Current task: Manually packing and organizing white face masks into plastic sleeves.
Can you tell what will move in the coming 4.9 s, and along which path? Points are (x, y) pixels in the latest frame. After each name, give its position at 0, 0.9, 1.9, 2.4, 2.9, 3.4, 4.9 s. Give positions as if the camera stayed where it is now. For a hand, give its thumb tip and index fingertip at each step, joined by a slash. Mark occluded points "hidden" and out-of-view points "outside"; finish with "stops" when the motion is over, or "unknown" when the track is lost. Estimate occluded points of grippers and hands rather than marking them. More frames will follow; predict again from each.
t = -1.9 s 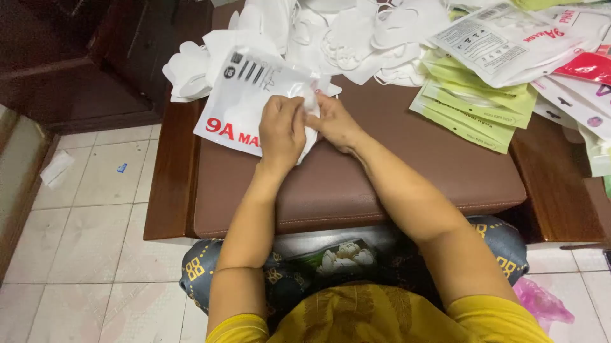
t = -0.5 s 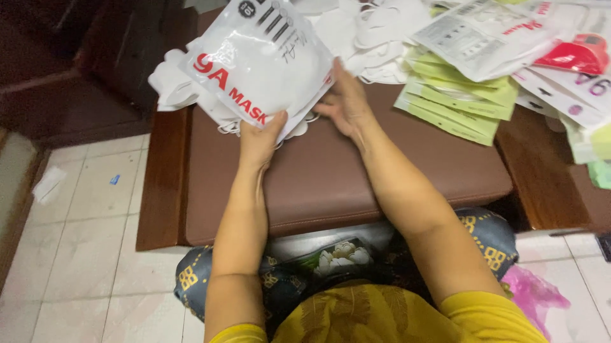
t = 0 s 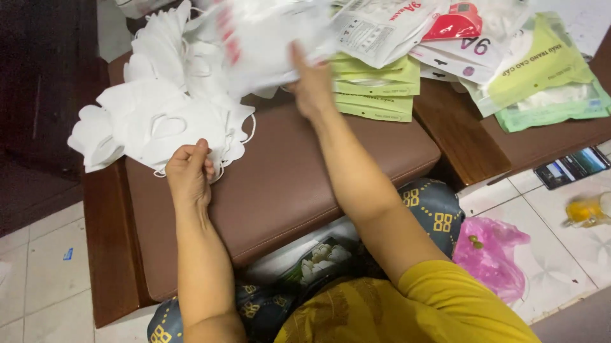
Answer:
white 9A MASK plastic sleeve: (272, 38) (307, 44) stops
stack of white face masks: hidden (181, 131) (120, 131) (129, 148) (139, 147) (184, 130) (170, 129)
left hand: (204, 139)/(203, 155) (122, 163)/(127, 164) (108, 146)/(88, 136) (111, 160)/(102, 143) (93, 145)/(118, 141) (138, 135)/(156, 148) (132, 135)/(135, 129)
right hand: (294, 43)/(295, 40) (198, 123)/(193, 92) (205, 98)/(207, 92) (214, 127)/(216, 100) (201, 83)/(204, 76) (190, 96)/(183, 85) (186, 93)/(185, 96)

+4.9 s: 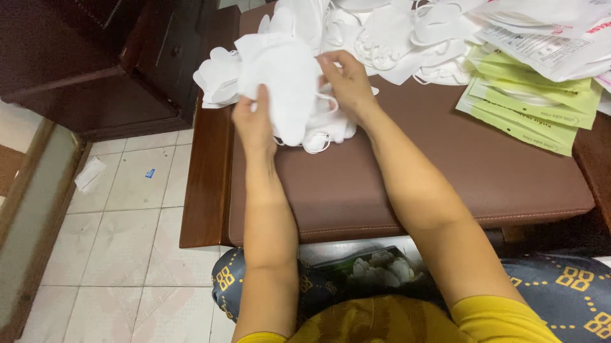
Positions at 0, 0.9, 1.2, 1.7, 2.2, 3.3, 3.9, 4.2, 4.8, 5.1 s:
stack of white face masks: (286, 91) (264, 99) (304, 108) (239, 95) (236, 95) (248, 95) (257, 96) (253, 96) (251, 97) (248, 97)
left hand: (262, 86)/(263, 81) (229, 83)/(252, 85) (282, 91)/(283, 94) (220, 98)/(186, 84) (216, 89)/(218, 86) (223, 91)/(226, 81) (229, 92)/(235, 95) (230, 99)/(210, 82) (227, 91)/(225, 88) (228, 90)/(234, 90)
right hand: (324, 59)/(320, 62) (332, 70)/(338, 70) (312, 85)/(313, 84) (314, 107)/(319, 79) (348, 46)/(349, 47) (355, 45)/(359, 44) (318, 77)/(325, 59) (319, 91)/(325, 73) (334, 67)/(334, 67) (347, 42)/(346, 44)

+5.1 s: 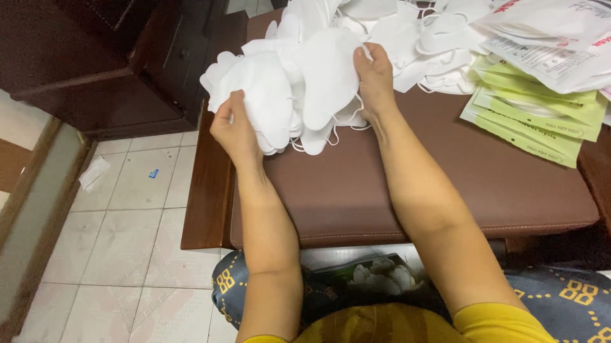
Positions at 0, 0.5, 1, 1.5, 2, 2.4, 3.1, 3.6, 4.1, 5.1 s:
stack of white face masks: (258, 100) (273, 104) (252, 99) (294, 105) (234, 94) (241, 99) (219, 96) (245, 100) (286, 108) (310, 95)
left hand: (239, 93)/(245, 92) (253, 95)/(256, 105) (230, 94)/(230, 87) (279, 90)/(281, 93) (207, 100)/(213, 93) (219, 96)/(223, 94) (192, 108)/(193, 102) (218, 98)/(217, 92) (265, 99)/(237, 85) (329, 102)/(309, 78)
right hand: (358, 48)/(356, 50) (330, 72)/(331, 66) (336, 72)/(337, 69) (317, 68)/(320, 68) (307, 86)/(317, 62) (342, 34)/(346, 36) (298, 92)/(307, 73) (315, 47)/(320, 46) (299, 110)/(307, 62) (322, 115)/(325, 85)

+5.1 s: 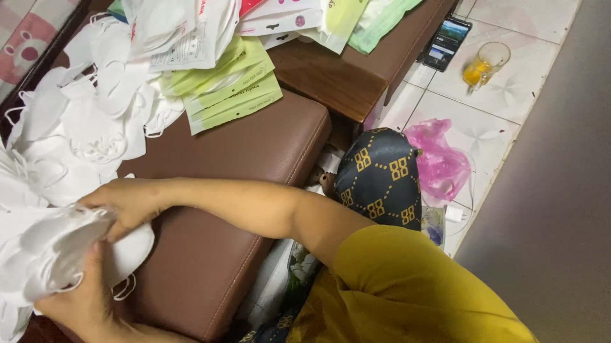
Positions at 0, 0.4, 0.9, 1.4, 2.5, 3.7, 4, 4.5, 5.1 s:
stack of white face masks: (72, 250) (80, 243) (82, 241) (94, 239) (119, 260) (133, 255) (130, 252) (112, 270) (65, 236)
left hand: (93, 237)/(45, 245) (100, 250)/(86, 251) (109, 244)/(105, 270) (129, 235)/(110, 238) (105, 263)/(94, 264) (122, 255)/(100, 260) (138, 246)/(110, 254) (105, 268)/(102, 264) (51, 239)/(55, 223)
right hand: (110, 243)/(80, 223) (121, 222)/(105, 229) (117, 222)/(98, 222) (138, 238)/(110, 212) (131, 256)/(116, 238) (147, 250)/(135, 233) (142, 249)/(131, 231) (136, 243)/(120, 236) (84, 205)/(81, 199)

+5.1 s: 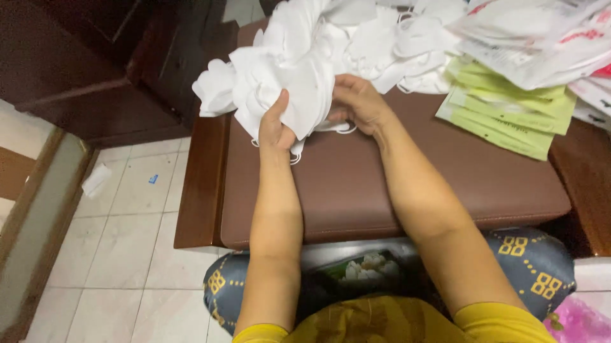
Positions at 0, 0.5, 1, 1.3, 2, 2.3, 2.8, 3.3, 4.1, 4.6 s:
right hand: (328, 89)/(325, 83) (328, 92)/(323, 82) (322, 106)/(319, 84) (327, 97)/(336, 86) (323, 95)/(327, 74) (321, 89)/(318, 86) (324, 94)/(323, 75) (322, 93)/(320, 86) (323, 96)/(327, 60) (321, 94)/(319, 83)

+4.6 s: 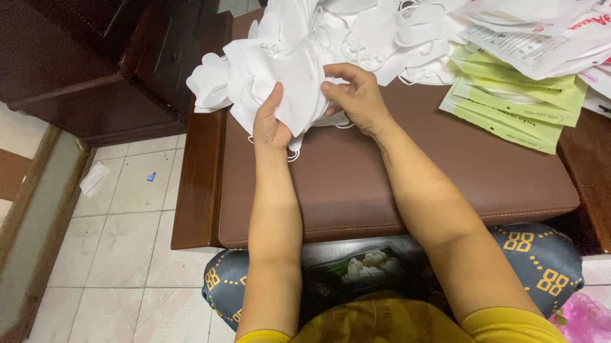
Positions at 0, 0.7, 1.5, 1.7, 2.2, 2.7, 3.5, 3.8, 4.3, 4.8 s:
stack of white face masks: (288, 87) (291, 89) (290, 88) (291, 89) (309, 100) (316, 98) (303, 86) (345, 40) (366, 27) (348, 46)
left hand: (280, 83)/(293, 74) (283, 84)/(292, 74) (281, 85)/(291, 75) (281, 84)/(294, 74) (329, 116)/(304, 87) (328, 119)/(310, 98) (330, 98)/(310, 86) (306, 86)/(303, 82) (303, 84)/(303, 83) (378, 93)/(381, 85)
right hand: (322, 85)/(320, 74) (326, 80)/(326, 66) (321, 81)/(318, 76) (322, 84)/(322, 62) (334, 114)/(336, 89) (332, 112)/(336, 91) (320, 98)/(326, 79) (360, 57)/(367, 42) (375, 45)/(384, 36) (361, 54)/(370, 48)

